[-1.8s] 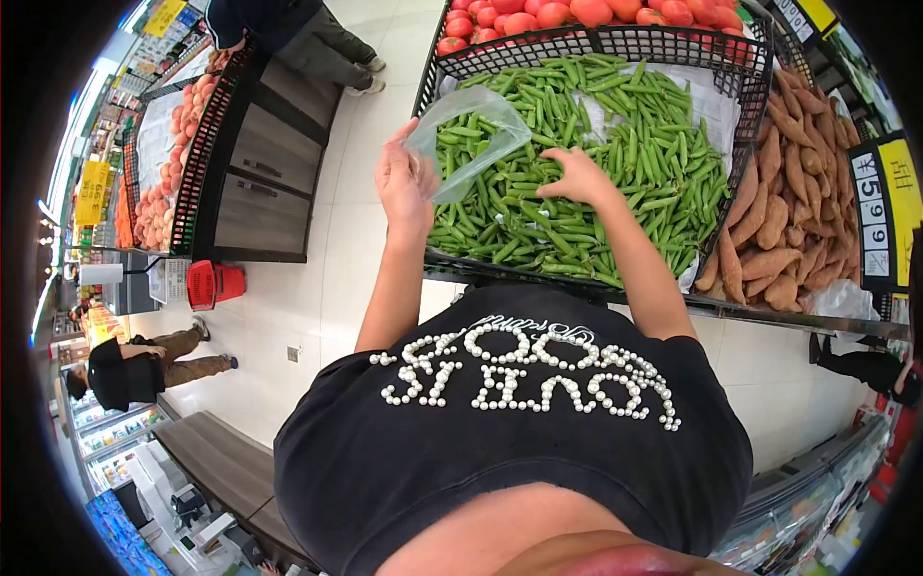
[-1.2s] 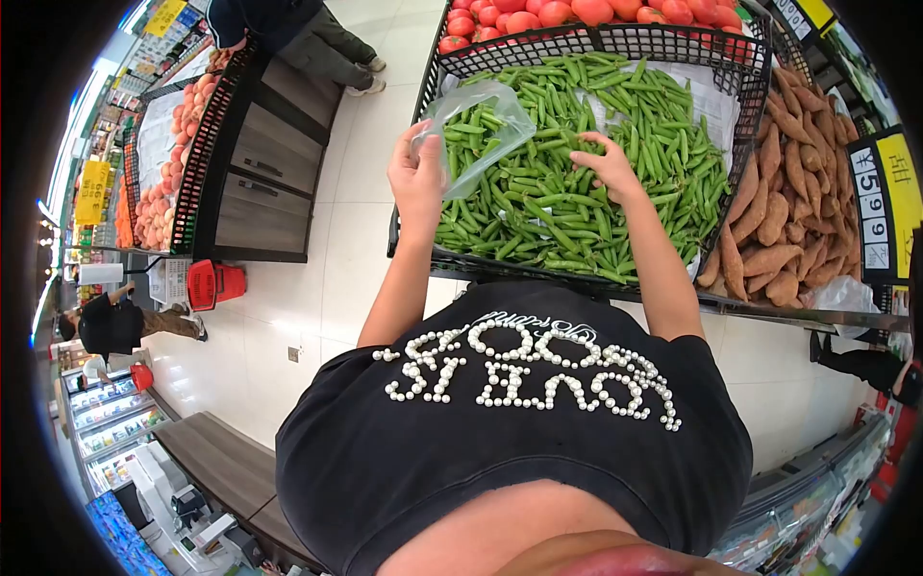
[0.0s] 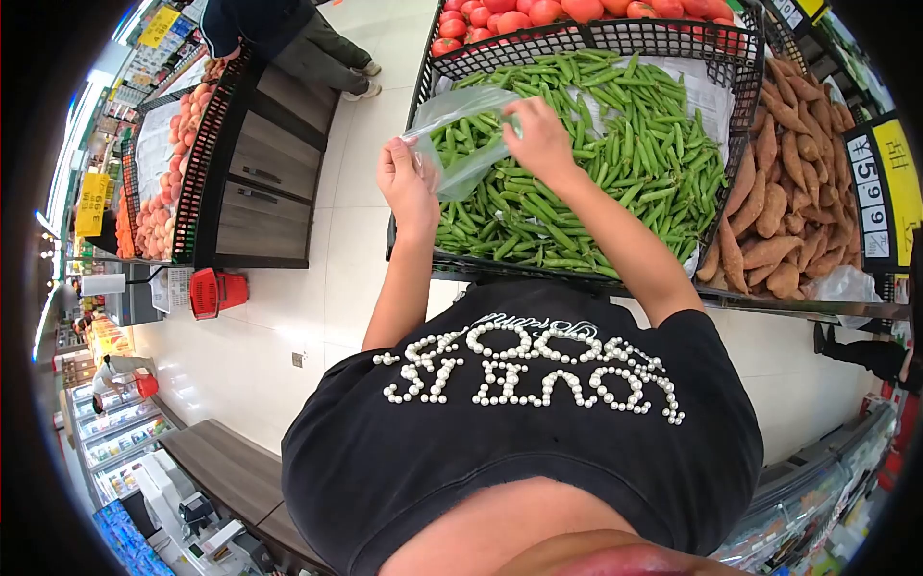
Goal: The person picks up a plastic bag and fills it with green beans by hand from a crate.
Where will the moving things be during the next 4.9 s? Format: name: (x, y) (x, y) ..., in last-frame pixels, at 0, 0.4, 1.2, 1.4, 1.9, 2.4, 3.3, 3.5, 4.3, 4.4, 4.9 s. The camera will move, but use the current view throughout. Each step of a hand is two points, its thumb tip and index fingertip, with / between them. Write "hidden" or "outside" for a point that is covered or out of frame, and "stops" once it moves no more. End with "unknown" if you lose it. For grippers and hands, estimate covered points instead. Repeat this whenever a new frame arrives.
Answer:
clear plastic bag: (461, 140) (471, 146) (537, 193) (550, 223) (548, 253) (539, 266) (522, 235) (542, 242) (626, 247) (627, 247) (618, 255)
left hand: (394, 139)/(416, 146) (465, 179)/(463, 191) (584, 242)/(586, 286) (582, 296)/(579, 311) (466, 249)/(478, 223) (458, 235)/(469, 206) (548, 261)/(552, 252) (561, 262)/(573, 239) (629, 255)/(637, 236) (635, 254)/(640, 240) (633, 269)/(636, 250)
right hand: (507, 131)/(508, 108) (513, 137)/(513, 145) (544, 115)/(523, 129) (563, 151)/(586, 172) (564, 294)/(579, 296) (632, 243)/(610, 261) (528, 241)/(527, 248) (589, 245)/(579, 246) (686, 236)/(677, 233) (681, 239)/(672, 234) (682, 245)/(664, 243)

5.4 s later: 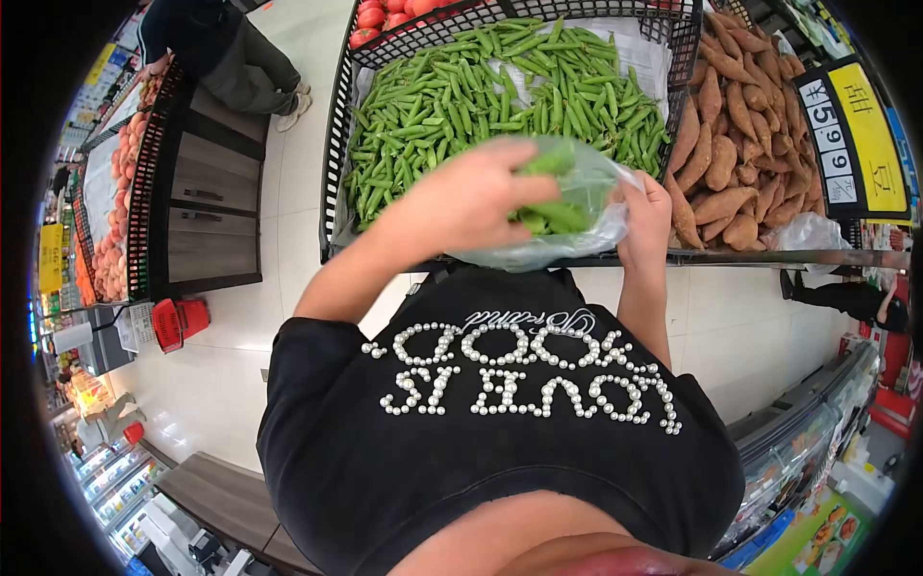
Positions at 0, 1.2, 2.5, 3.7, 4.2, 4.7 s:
clear plastic bag: (562, 213) (533, 214) (514, 207) (512, 215) stops
left hand: (526, 222)/(552, 195) (454, 180)/(443, 166) (533, 236)/(540, 207) (528, 249)/(547, 213) (529, 245)/(548, 220) (526, 241)/(546, 215)
right hand: (623, 176)/(617, 188) (655, 211)/(634, 223) (572, 208)/(580, 232) (575, 200)/(582, 223) (564, 201)/(568, 222) (583, 195)/(578, 212)

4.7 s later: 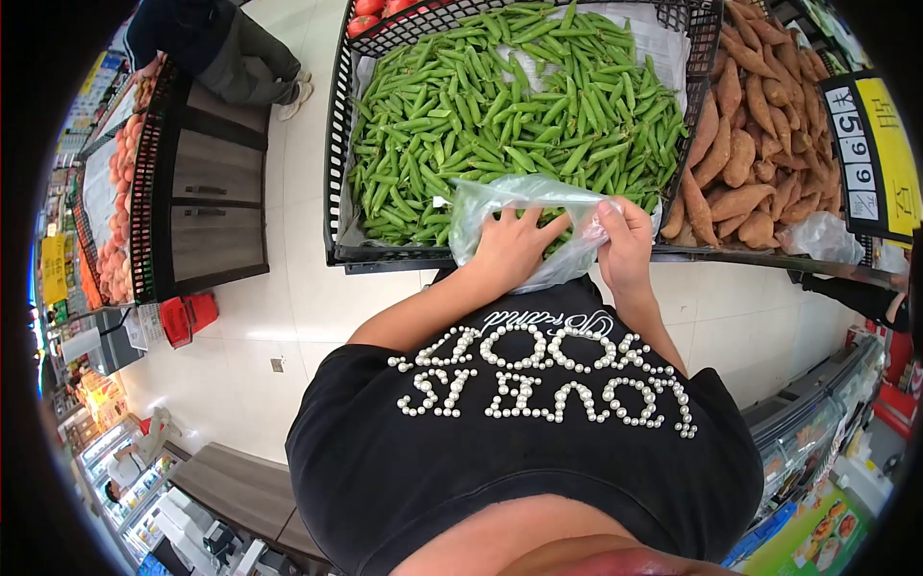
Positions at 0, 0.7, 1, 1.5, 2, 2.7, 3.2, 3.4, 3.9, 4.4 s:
clear plastic bag: (526, 226) (537, 229) (543, 216) (530, 203) (547, 211) (539, 234) (533, 233) (531, 231) (534, 234) (549, 233)
handful of green bean pods: hidden (552, 229) (521, 147) hidden hidden hidden hidden hidden hidden hidden
left hand: (540, 243)/(561, 217) (553, 252)/(568, 212) (530, 147)/(520, 105) (510, 55)/(515, 74) (569, 245)/(579, 224) (555, 241)/(541, 227) (573, 237)/(577, 223) (574, 244)/(588, 223) (577, 267)/(590, 233) (548, 241)/(561, 222)
right hand: (602, 202)/(596, 220) (620, 197)/(618, 222) (631, 203)/(629, 231) (624, 212)/(627, 244) (611, 195)/(598, 225) (619, 217)/(625, 242) (616, 204)/(617, 228) (614, 203)/(618, 228) (616, 202)/(621, 227) (641, 199)/(641, 227)

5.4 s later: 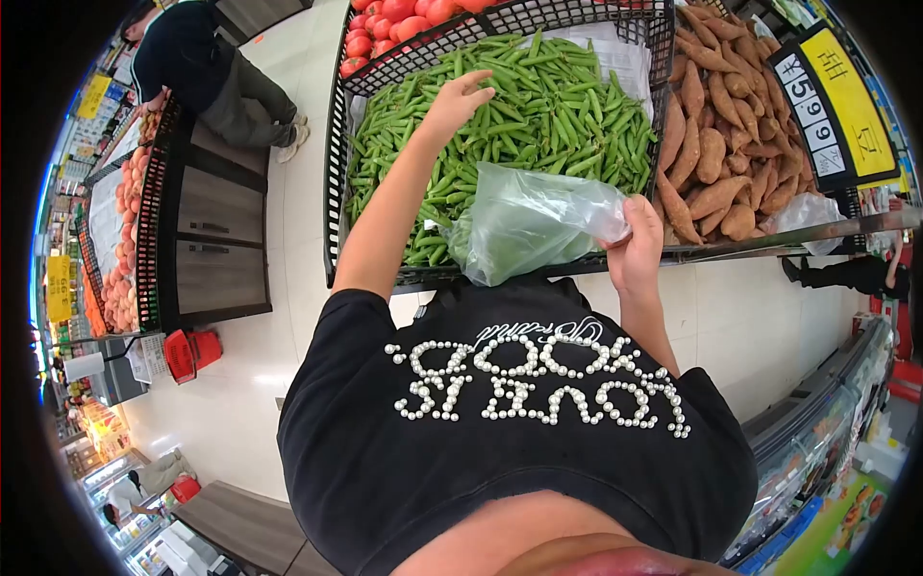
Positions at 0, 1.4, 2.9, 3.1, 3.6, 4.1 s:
clear plastic bag: (531, 222) (496, 249) (522, 219) (528, 208) (524, 211) (520, 213)
handful of green bean pods: hidden (488, 262) (515, 208) (495, 142) hidden hidden
left hand: (491, 91)/(490, 75) (479, 274)/(495, 252) (501, 233)/(527, 199) (513, 155)/(525, 120) (561, 82)/(557, 49) (506, 230)/(510, 203)
right hand: (627, 201)/(626, 221) (552, 226)/(574, 241) (587, 200)/(596, 223) (607, 198)/(612, 221) (605, 212)/(613, 235) (581, 215)/(592, 236)

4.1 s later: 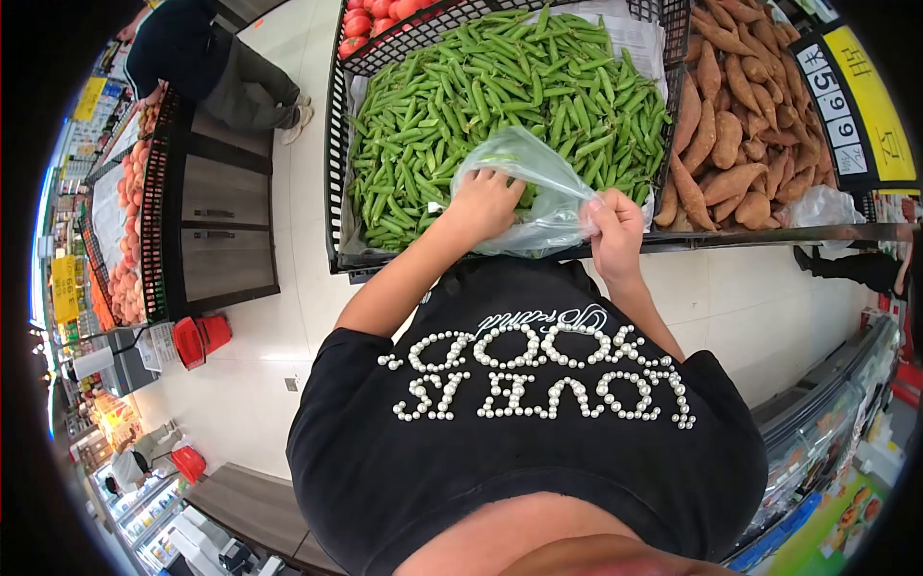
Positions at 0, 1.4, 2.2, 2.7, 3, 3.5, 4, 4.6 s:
clear plastic bag: (526, 197) (525, 205) (512, 201) (510, 202) (513, 211) (513, 212) (511, 210) (520, 199)
left hand: (513, 213)/(517, 185) (524, 136)/(523, 112) (518, 230)/(529, 198) (513, 233)/(520, 223) (515, 234)/(520, 232) (527, 223)/(531, 217) (518, 224)/(519, 219) (498, 209)/(503, 191)

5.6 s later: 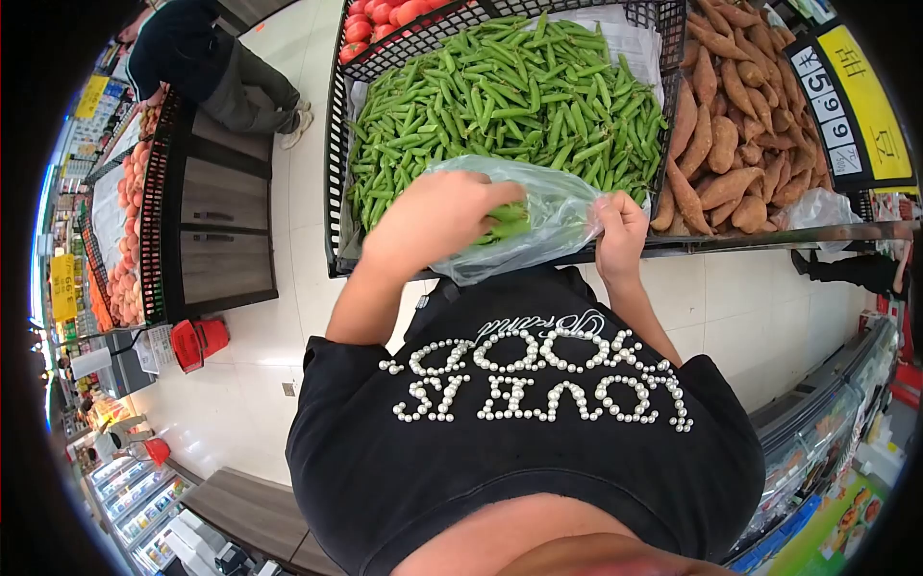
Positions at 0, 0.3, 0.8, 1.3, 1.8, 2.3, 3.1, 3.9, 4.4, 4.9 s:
clear plastic bag: (519, 220) (507, 207) (511, 208) (503, 195) (473, 213) (473, 213) (473, 213) (463, 219) (476, 219) (557, 174)
handful of green bean pods: (503, 222) (497, 130) (485, 90) hidden hidden hidden hidden hidden hidden hidden
left hand: (488, 224)/(514, 194) (501, 137)/(506, 113) (486, 68)/(488, 67) (588, 44)/(570, 22) (555, 196)/(561, 176) (513, 194)/(520, 183) (453, 203)/(459, 202) (489, 220)/(491, 190) (488, 233)/(487, 219) (552, 193)/(558, 171)
right hand: (598, 199)/(610, 223) (591, 205)/(600, 228) (588, 215)/(593, 235) (584, 178)/(573, 185) (575, 274)/(573, 271) (559, 275)/(548, 277) (572, 274)/(573, 270) (574, 187)/(578, 163) (537, 215)/(540, 222) (653, 163)/(641, 166)

